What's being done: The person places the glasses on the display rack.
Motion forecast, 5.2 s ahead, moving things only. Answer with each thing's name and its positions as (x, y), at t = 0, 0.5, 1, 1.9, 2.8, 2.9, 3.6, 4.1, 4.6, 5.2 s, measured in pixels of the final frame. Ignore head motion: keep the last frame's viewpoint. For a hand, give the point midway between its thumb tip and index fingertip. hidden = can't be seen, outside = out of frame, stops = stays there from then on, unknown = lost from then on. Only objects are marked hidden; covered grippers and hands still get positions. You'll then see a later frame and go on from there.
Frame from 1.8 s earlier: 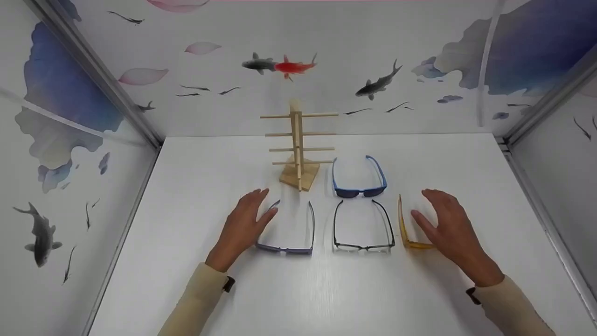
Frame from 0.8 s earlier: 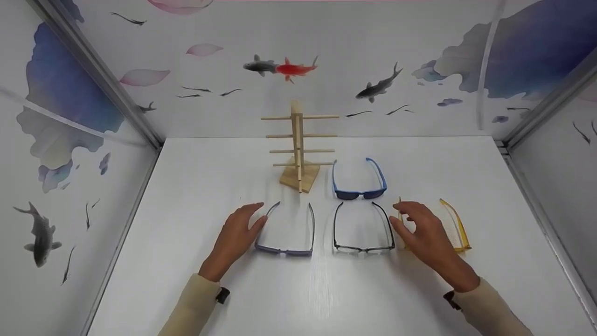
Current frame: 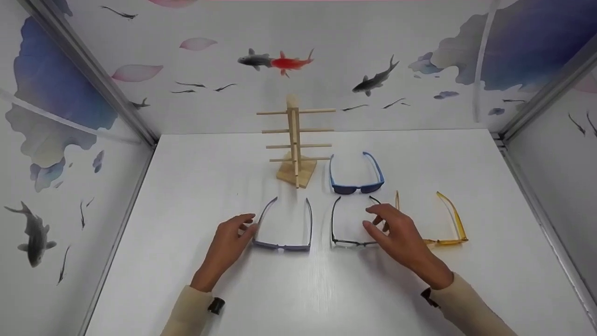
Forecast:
gray-purple sunglasses: (281, 247) (281, 247) (281, 247) (281, 247) (281, 247) (281, 248) (284, 245) (287, 240) (291, 234) (294, 230)
right hand: (367, 219) (353, 225) (337, 233) (318, 241) (313, 238) (313, 237) (317, 231) (320, 227) (324, 222) (330, 216)

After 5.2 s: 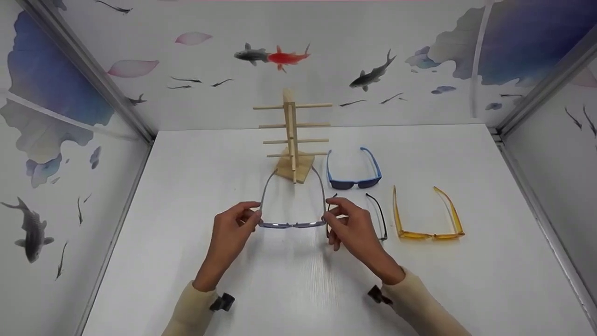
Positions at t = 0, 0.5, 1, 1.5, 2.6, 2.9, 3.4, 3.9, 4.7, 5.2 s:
gray-purple sunglasses: (291, 225) (294, 222) (295, 217) (296, 216) (296, 208) (296, 206) (297, 202) (296, 196) (296, 189) (295, 187)
left hand: (267, 210) (269, 207) (271, 203) (273, 202) (273, 195) (275, 194) (275, 189) (273, 184) (275, 177) (274, 176)
right hand: (327, 211) (330, 208) (329, 203) (330, 201) (327, 194) (329, 193) (329, 190) (327, 185) (327, 180) (325, 176)

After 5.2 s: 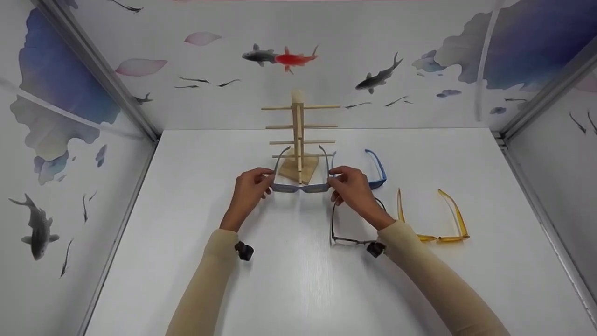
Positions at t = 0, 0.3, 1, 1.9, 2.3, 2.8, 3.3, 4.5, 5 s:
right hand: (331, 177) (332, 176) (330, 173) (331, 171) (330, 170) (331, 169) (332, 170) (339, 172) (350, 176)

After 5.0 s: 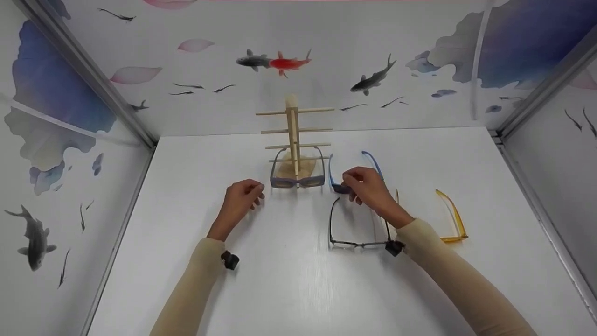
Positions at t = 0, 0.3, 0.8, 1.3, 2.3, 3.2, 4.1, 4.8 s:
left hand: (269, 188) (271, 194) (284, 203) (296, 210) (323, 222) (334, 231) stops
right hand: (347, 178) (356, 181) (375, 187) (383, 199) (399, 216) (389, 232) stops

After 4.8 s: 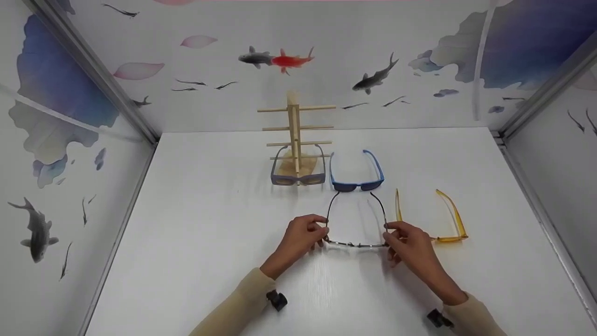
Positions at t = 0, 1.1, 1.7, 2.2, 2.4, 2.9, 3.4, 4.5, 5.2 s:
thin black-framed eyeglasses: (355, 245) (340, 233) (329, 227) (322, 223) (320, 221) (312, 212) (307, 203) (303, 183) (298, 172)
left hand: (333, 226) (316, 210) (303, 206) (296, 203) (294, 201) (286, 193) (282, 185) (280, 167) (277, 154)
right hand: (386, 232) (372, 217) (362, 210) (356, 205) (354, 203) (345, 194) (340, 183) (334, 168) (330, 158)

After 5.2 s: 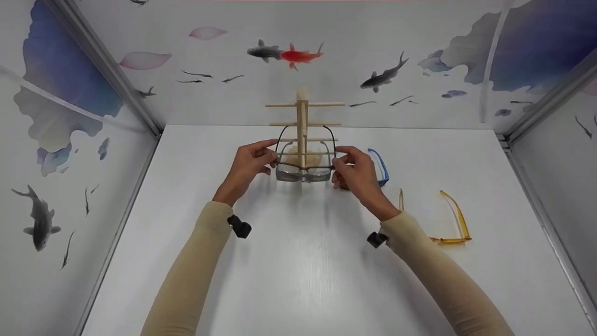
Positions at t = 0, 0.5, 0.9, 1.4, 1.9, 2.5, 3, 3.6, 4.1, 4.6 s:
left hand: (283, 150) (283, 147) (282, 147) (282, 148) (279, 148) (274, 162) (282, 176) (298, 189) (311, 195) (324, 200)
right hand: (336, 155) (336, 151) (335, 150) (333, 150) (337, 152) (352, 161) (360, 171) (369, 185) (377, 190) (391, 194)

